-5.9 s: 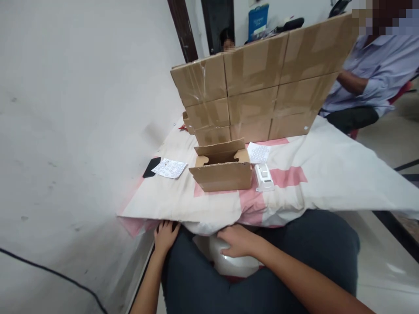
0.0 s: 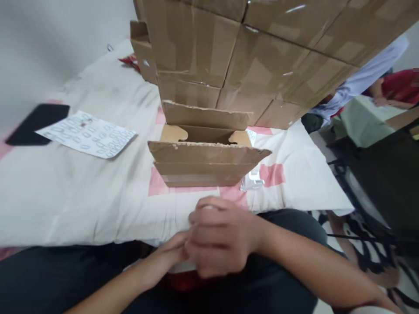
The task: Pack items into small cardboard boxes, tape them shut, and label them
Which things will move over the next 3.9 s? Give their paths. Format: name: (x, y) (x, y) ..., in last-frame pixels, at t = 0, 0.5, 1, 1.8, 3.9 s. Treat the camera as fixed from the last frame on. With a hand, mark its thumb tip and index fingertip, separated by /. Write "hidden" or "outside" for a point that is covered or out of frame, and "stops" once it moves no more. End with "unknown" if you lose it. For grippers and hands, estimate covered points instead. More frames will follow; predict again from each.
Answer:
small cardboard box: (204, 157) (210, 159) (206, 156) (210, 169) (196, 215)
blue snack packet: (182, 126) (182, 126) (182, 126) (182, 126) (272, 207)
right hand: (187, 254)/(194, 236) (290, 168)/(289, 171) (247, 152)/(251, 132) (252, 150)/(245, 140) (247, 192)/(225, 170)

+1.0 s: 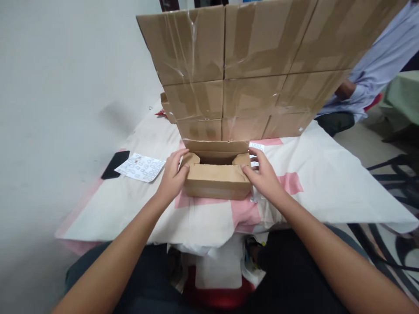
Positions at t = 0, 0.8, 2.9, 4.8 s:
small cardboard box: (216, 173) (218, 183) (194, 217) (201, 199)
blue snack packet: (197, 151) (197, 151) (253, 209) (204, 189)
left hand: (186, 166)/(190, 154) (185, 196)/(183, 203) (169, 233)/(165, 217) unknown
right hand: (241, 166)/(244, 149) (246, 164)/(242, 156) (229, 197)/(215, 183) (245, 201)/(241, 148)

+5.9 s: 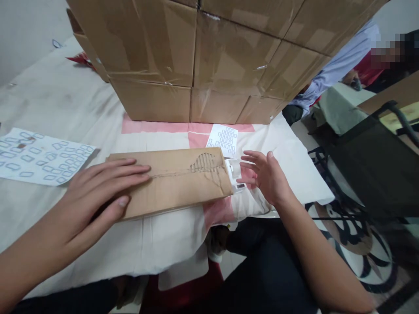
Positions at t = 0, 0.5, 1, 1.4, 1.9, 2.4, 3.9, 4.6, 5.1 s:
small cardboard box: (169, 181) (169, 182) (182, 169) (176, 174) stops
left hand: (122, 196)/(147, 178) (124, 208)/(144, 179) (148, 196)/(166, 180) (251, 213)/(262, 190) (251, 199)/(254, 170) (252, 197)/(252, 170) (252, 201)/(251, 170) (256, 203)/(254, 172) (258, 207)/(255, 175)
right hand: (268, 149)/(245, 154) (274, 149)/(249, 155) (288, 159)/(260, 161) (294, 164)/(264, 167) (323, 180)/(288, 179) (278, 195)/(269, 193) (261, 208)/(267, 200) (252, 208)/(259, 201) (254, 208)/(259, 201)

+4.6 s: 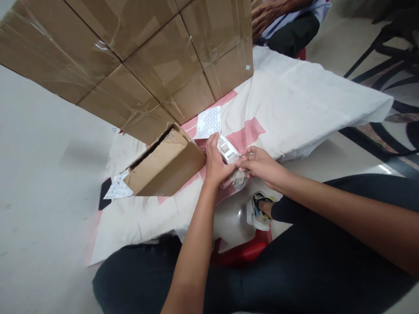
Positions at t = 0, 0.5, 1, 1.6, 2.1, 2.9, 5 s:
left hand: (243, 159)/(219, 134) (234, 161)/(222, 135) (231, 158)/(222, 136) (232, 158)/(222, 137) (231, 157)/(223, 138) (236, 156)/(223, 137) (283, 152)/(283, 157)

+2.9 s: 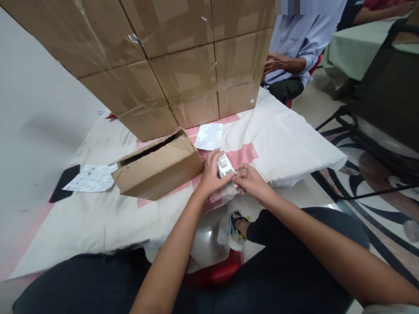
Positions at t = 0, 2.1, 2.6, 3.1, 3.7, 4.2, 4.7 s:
left hand: (232, 173)/(225, 153) (275, 178)/(272, 183) (275, 178)/(272, 184) (273, 178)/(272, 184) (256, 204)/(259, 190) (181, 203)/(182, 195) (159, 195)/(165, 199)

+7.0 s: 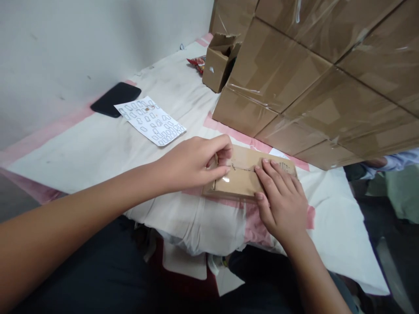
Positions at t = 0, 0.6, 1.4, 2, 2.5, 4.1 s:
sheet of blue-bordered labels: (288, 158) (288, 158) (288, 158) (282, 166) hidden (255, 216)
left hand: (224, 169)/(222, 163) (222, 165)/(225, 145) (202, 132)/(201, 126) (200, 136)/(198, 129) (205, 141)/(201, 132) unknown
right hand: (258, 190)/(256, 167) (257, 190)/(254, 167) (295, 178)/(305, 178) (271, 186)/(283, 174) unknown

